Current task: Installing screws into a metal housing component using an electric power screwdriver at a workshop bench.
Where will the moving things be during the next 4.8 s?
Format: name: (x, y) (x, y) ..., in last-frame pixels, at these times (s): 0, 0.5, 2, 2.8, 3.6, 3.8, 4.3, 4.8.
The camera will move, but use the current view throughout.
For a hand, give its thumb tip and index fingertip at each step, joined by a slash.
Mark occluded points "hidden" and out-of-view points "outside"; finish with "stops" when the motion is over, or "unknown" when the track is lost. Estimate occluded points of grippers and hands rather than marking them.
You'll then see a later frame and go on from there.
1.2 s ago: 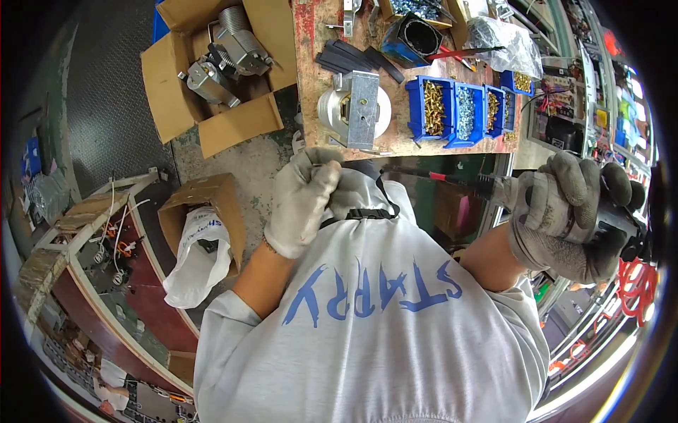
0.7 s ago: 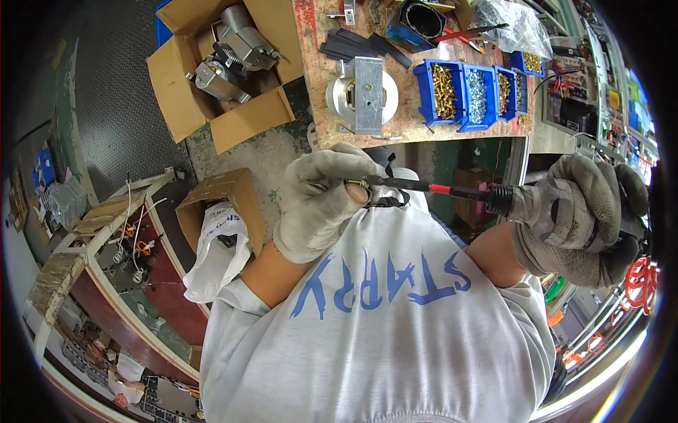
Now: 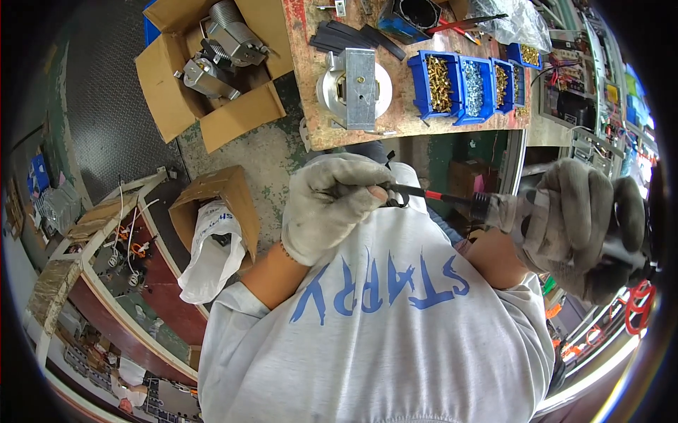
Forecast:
grey power screwdriver: (561, 224) (501, 117) (565, 166) (562, 165) (523, 179) (516, 159) (545, 99) (499, 70)
round metal housing with bracket plate: (356, 89) (356, 89) (366, 102) (361, 90) stops
small brass screw: (377, 186) (360, 98) hidden hidden hidden hidden hidden hidden
left hand: (385, 196)/(387, 171) (374, 133)/(347, 117) (339, 111)/(390, 82) (422, 177)/(413, 142) (461, 224)/(468, 171) (466, 217)/(459, 165) (371, 132)/(356, 91) (365, 120)/(361, 85)
right hand: (596, 307)/(618, 270) (602, 186)/(548, 56) (615, 182)/(612, 158) (602, 185)/(612, 128) (568, 206)/(571, 163) (542, 173)/(547, 122) (566, 113)/(536, 26) (492, 58)/outside

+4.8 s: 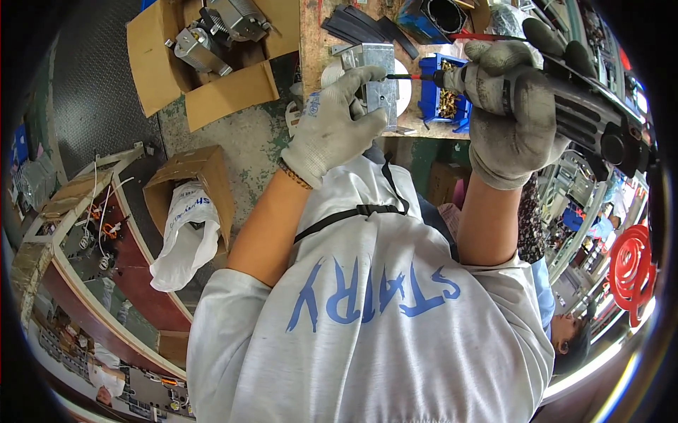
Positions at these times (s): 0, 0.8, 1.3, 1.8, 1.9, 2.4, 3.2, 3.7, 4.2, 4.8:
grey power screwdriver: (551, 108) (544, 99) (543, 115) (578, 147) (587, 165) (565, 120) (551, 107) (534, 88) (545, 107) (601, 218)
left hand: (377, 117)/(376, 79) (381, 114)/(381, 74) (379, 115)/(385, 73) (382, 114)/(384, 73) (381, 110)/(383, 75) (379, 92)/(375, 72) (377, 93)/(376, 71) (378, 96)/(381, 73) (384, 93)/(382, 72) (388, 90)/(383, 77)
right hand: (549, 96)/(570, 41) (527, 86)/(529, 22) (544, 90)/(532, 25) (599, 171)/(599, 67) (614, 203)/(618, 88) (548, 97)/(564, 50) (523, 121)/(509, 35) (523, 58)/outside (545, 109)/(551, 35) (586, 224)/(620, 158)

